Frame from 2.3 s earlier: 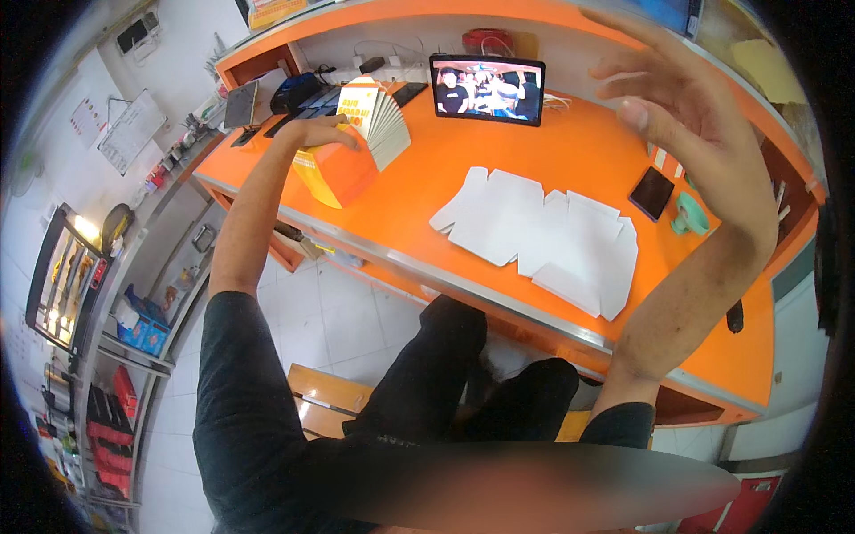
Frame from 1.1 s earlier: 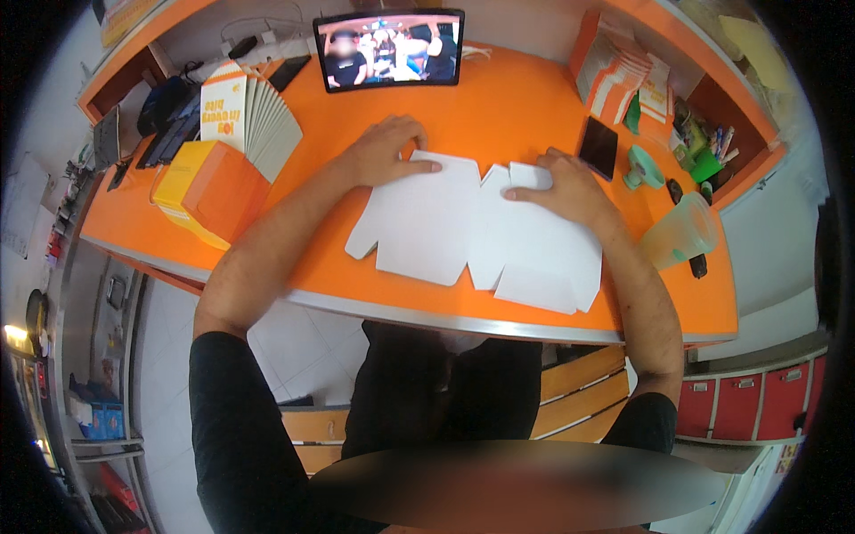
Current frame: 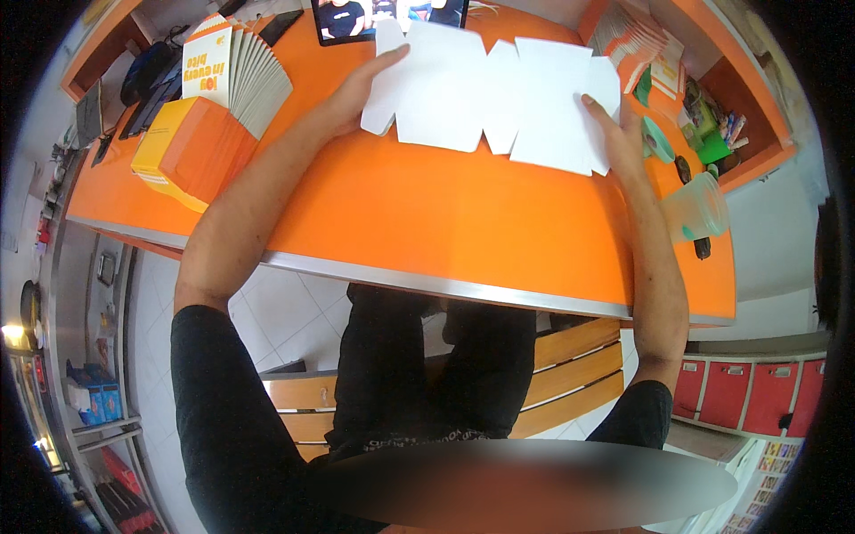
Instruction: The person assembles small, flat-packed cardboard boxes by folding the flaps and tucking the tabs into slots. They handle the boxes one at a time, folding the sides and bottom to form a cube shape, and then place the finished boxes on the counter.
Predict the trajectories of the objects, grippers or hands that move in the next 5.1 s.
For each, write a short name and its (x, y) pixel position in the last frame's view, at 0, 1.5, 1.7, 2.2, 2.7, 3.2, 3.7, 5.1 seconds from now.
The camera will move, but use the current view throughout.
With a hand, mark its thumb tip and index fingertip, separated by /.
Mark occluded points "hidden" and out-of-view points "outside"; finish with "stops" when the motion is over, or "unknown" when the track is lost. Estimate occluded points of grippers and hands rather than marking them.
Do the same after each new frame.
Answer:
stack of flat white box blanks: (497, 96) (482, 117) (480, 127) (469, 164) (467, 181) stops
left hand: (407, 54)/(415, 71) (403, 47)/(421, 68) (385, 38)/(411, 62) (408, 90)/(408, 89) (414, 100)/(416, 99) stops
right hand: (582, 99)/(592, 87) (566, 107)/(579, 99) (588, 95)/(586, 108) (564, 121)/(583, 138) (546, 150)/(551, 129) (545, 157)/(546, 135) stops

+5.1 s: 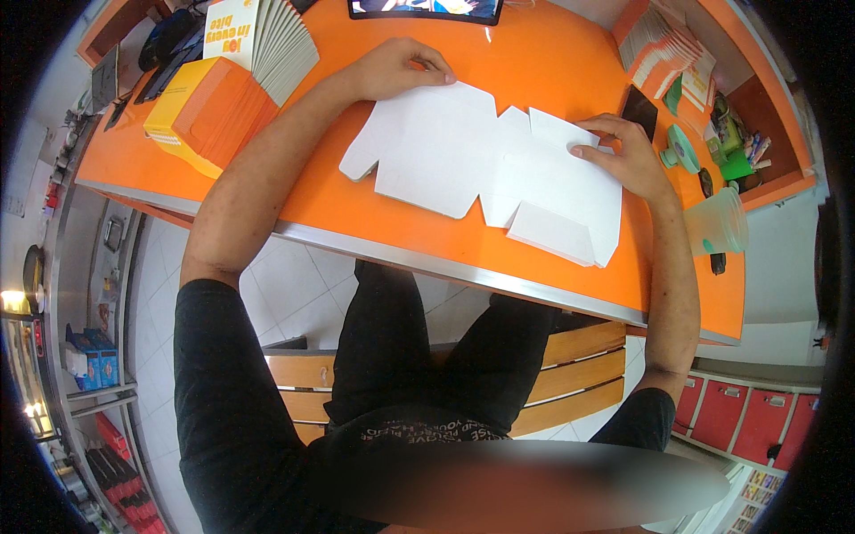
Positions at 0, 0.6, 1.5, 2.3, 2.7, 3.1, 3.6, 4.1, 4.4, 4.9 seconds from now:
printed orange and yellow cardboard box: (508, 163) (509, 160) (697, 20) hidden hidden hidden hidden hidden hidden outside
left hand: (445, 80)/(448, 80) (446, 79)/(448, 79) (765, 190)/(733, 95) unknown

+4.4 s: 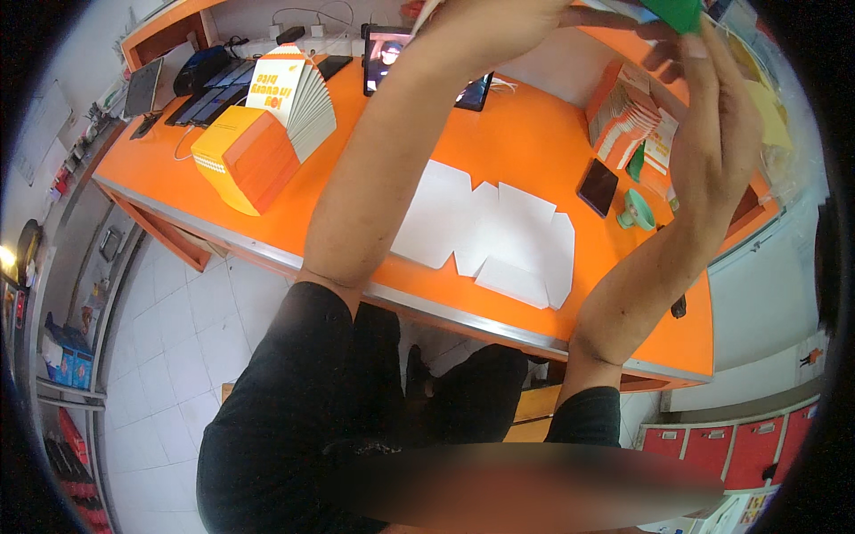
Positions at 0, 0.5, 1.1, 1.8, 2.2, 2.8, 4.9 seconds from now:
printed orange and yellow cardboard box: (672, 12) (365, 34) (209, 3) outside (607, 45) (567, 102) (568, 82)
left hand: outside (646, 18)/(651, 13) (635, 16)/outside outside outside (667, 15)/outside unknown
right hand: (668, 56)/(675, 25) (651, 34)/(664, 14) (700, 25)/(679, 29) (634, 33)/outside (674, 35)/(682, 19) (694, 42)/(701, 30) unknown

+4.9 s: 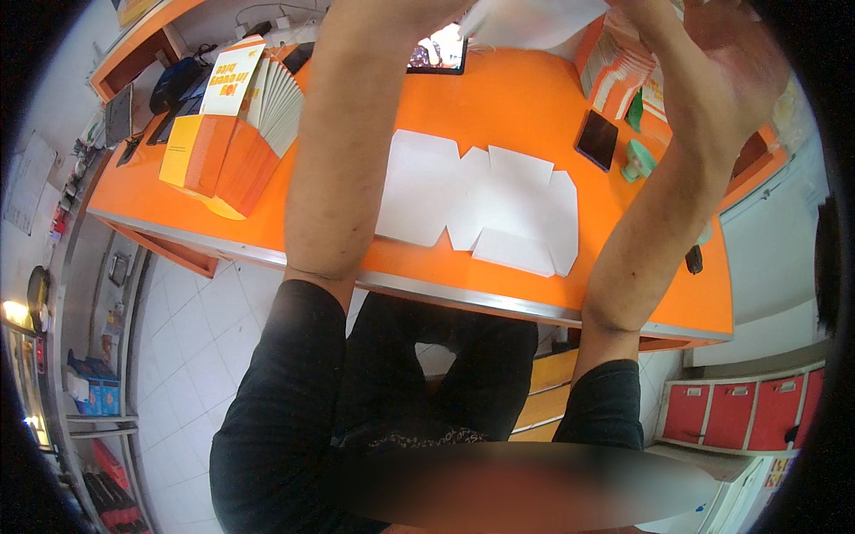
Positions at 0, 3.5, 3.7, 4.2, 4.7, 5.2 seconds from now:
printed orange and yellow cardboard box: (528, 20) hidden outside outside outside outside

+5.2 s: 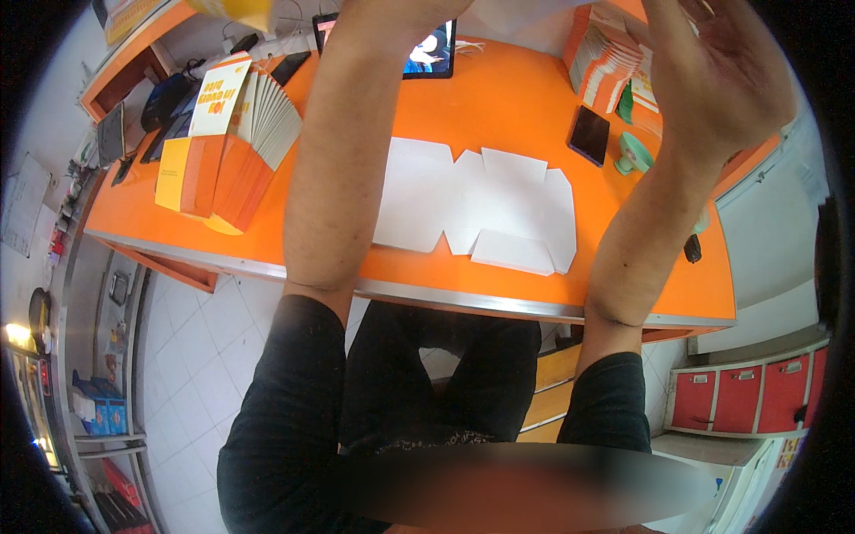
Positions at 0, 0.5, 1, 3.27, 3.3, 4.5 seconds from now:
printed orange and yellow cardboard box: (243, 12) (242, 8) hidden outside outside outside

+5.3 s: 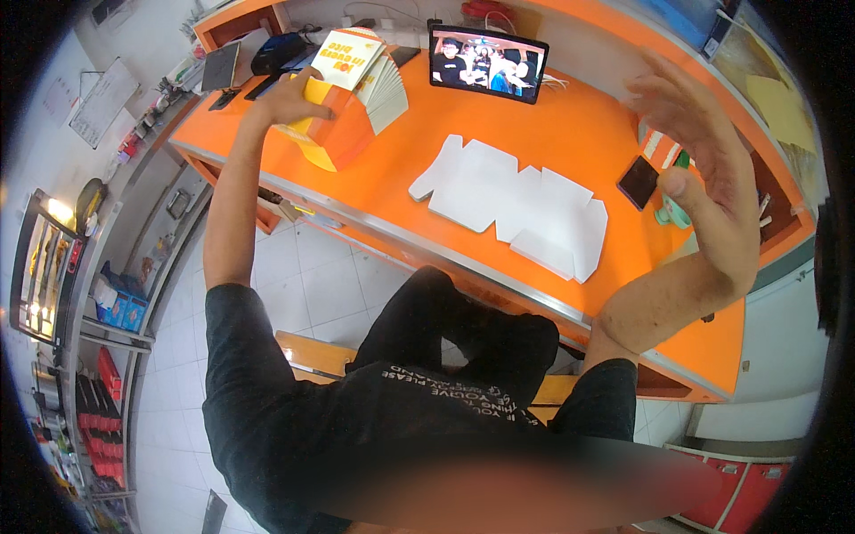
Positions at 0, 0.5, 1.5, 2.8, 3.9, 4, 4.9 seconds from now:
printed orange and yellow cardboard box: (334, 91) (341, 100) (326, 109) stops
printed orange and yellow cardboard box: (524, 200) (524, 200) (529, 198) (454, 224) (381, 281) (377, 280) (345, 243)
left hand: (331, 117)/(318, 81) (344, 120)/(342, 90) (335, 92)/(325, 83) (448, 279)/(462, 249) (424, 312)/(430, 283) (423, 312)/(429, 284) (402, 306)/(400, 275)
right hand: (659, 186)/(653, 72) (632, 159)/(624, 64) (569, 225)/(586, 185) (484, 306)/(479, 294) (434, 324)/(436, 316) (428, 328)/(431, 320) (414, 317)/(452, 265)

